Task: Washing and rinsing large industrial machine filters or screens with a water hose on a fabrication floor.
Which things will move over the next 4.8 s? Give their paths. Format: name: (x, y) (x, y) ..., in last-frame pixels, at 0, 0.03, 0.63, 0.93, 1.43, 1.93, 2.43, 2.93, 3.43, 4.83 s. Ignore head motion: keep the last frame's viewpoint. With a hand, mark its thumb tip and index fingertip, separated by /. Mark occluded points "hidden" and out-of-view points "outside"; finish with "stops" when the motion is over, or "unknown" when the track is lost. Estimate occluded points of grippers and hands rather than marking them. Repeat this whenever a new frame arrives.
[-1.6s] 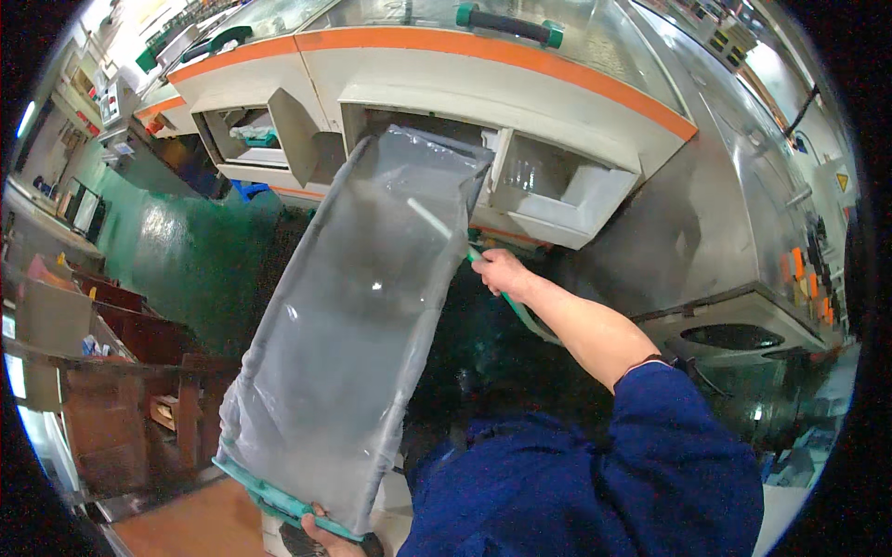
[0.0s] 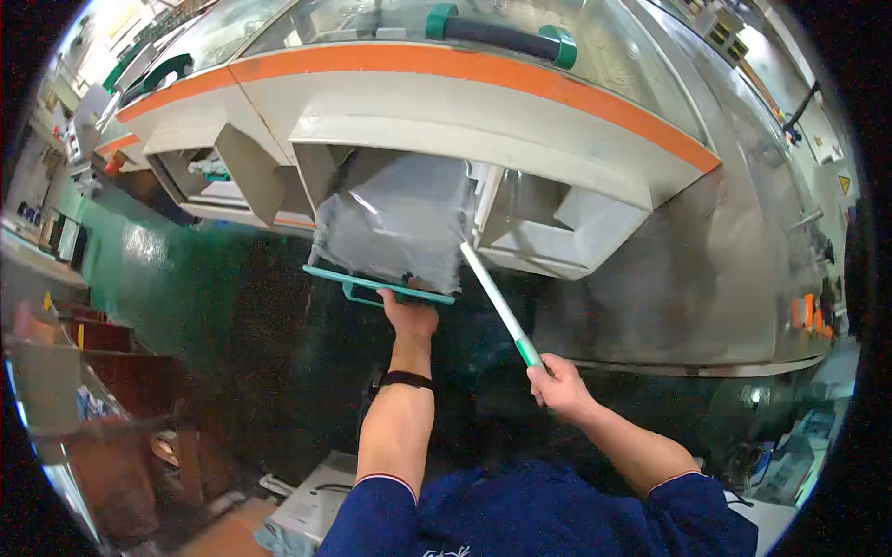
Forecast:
mesh filter tray with teal handle: (393, 223) (392, 224) (403, 221) (413, 219) (417, 202) (396, 185) stops
green water hose with white nozzle: (513, 327) (509, 328) (457, 292) (475, 297) (479, 302) (467, 336) (384, 309) (356, 287) (356, 286) (390, 326)
clear cover panel with green knobs: hidden hidden hidden hidden hidden hidden hidden hidden (284, 242) (227, 262)
left hand: (372, 286)/(403, 271) (374, 282)/(406, 268) (383, 246)/(388, 254) (391, 243)/(398, 249) (398, 198)/(417, 207) (380, 264)/(382, 273) (310, 298)/(306, 296) (278, 254)/(280, 246) (286, 256)/(285, 251) (215, 254)/(216, 248)
right hand: (528, 370)/(530, 376) (527, 370)/(529, 375) (482, 329)/(489, 328) (498, 337)/(503, 332) (497, 341)/(502, 338) (477, 362)/(481, 364) (398, 327)/(405, 327) (371, 310)/(375, 303) (371, 309)/(376, 306) (408, 348)/(416, 349)

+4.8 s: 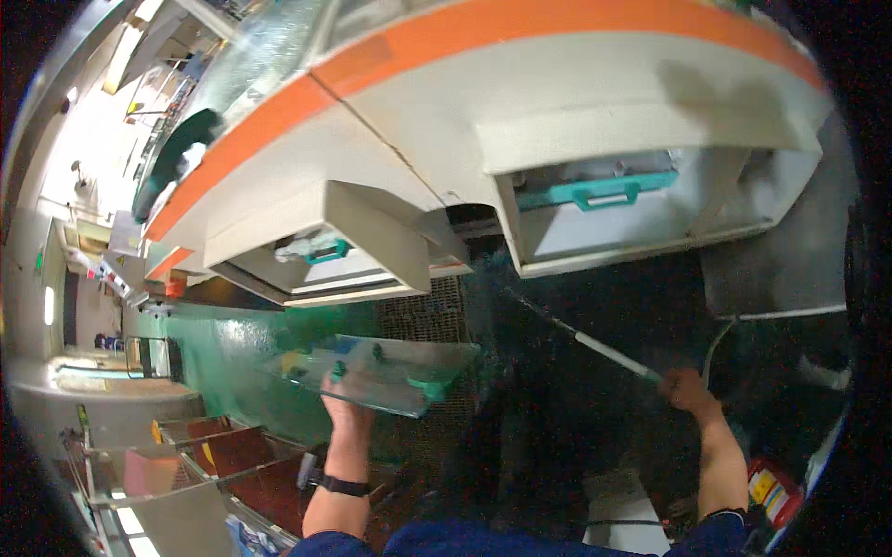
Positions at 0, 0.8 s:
green water hose with white nozzle: (630, 363) (663, 361)
clear cover panel with green knobs: (376, 372) (307, 294)
left hand: (351, 368)/(347, 357) (283, 295)/(278, 296)
right hand: (664, 385)/(669, 381) (694, 387)/(698, 384)

